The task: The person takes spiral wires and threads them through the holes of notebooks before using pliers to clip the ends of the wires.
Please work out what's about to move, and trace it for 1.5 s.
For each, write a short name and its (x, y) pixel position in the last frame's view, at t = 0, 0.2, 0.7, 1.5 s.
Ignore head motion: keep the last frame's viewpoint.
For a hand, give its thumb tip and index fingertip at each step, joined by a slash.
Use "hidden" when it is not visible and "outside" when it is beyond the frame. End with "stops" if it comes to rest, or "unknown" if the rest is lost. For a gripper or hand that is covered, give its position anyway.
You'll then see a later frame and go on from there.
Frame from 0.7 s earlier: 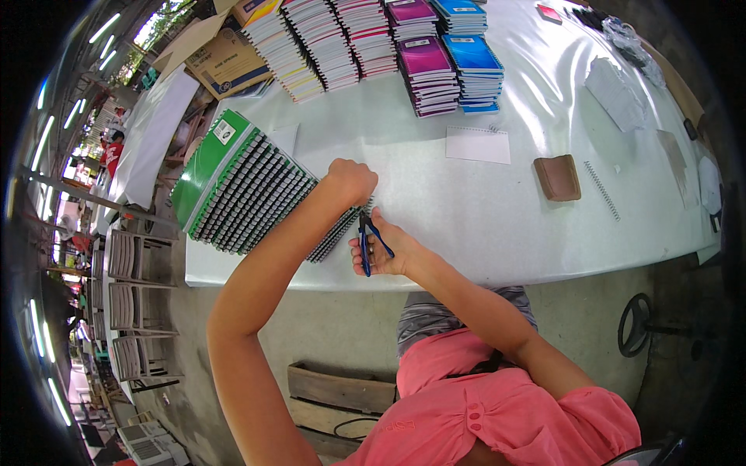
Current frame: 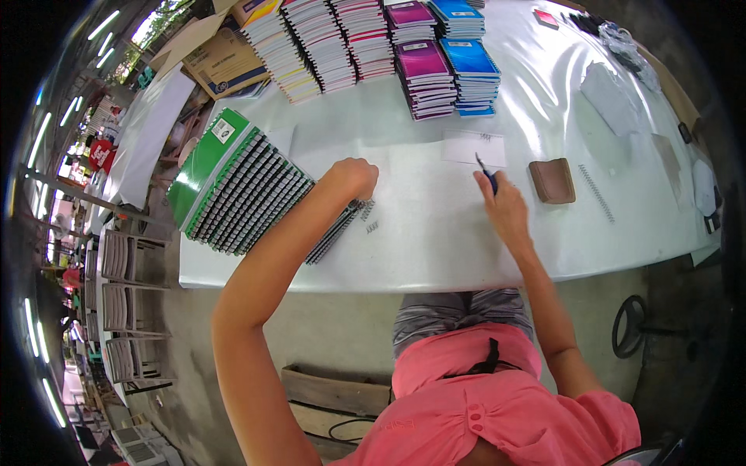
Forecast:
blue-handled pliers: (488, 176) (518, 169) (530, 182) (530, 182)
bunch of black spiral wire clippings: (365, 209) (365, 209) (378, 199) (427, 213)
brown leather pad: (552, 181) (572, 178) stops
left hand: (358, 190)/(362, 183) (370, 185)/(374, 179) (416, 251)/(402, 205) (410, 241)/(393, 205)
right hand: (470, 177)/(488, 193) (498, 177)/(524, 172) (345, 179)/(336, 173) (484, 256)/(483, 204)

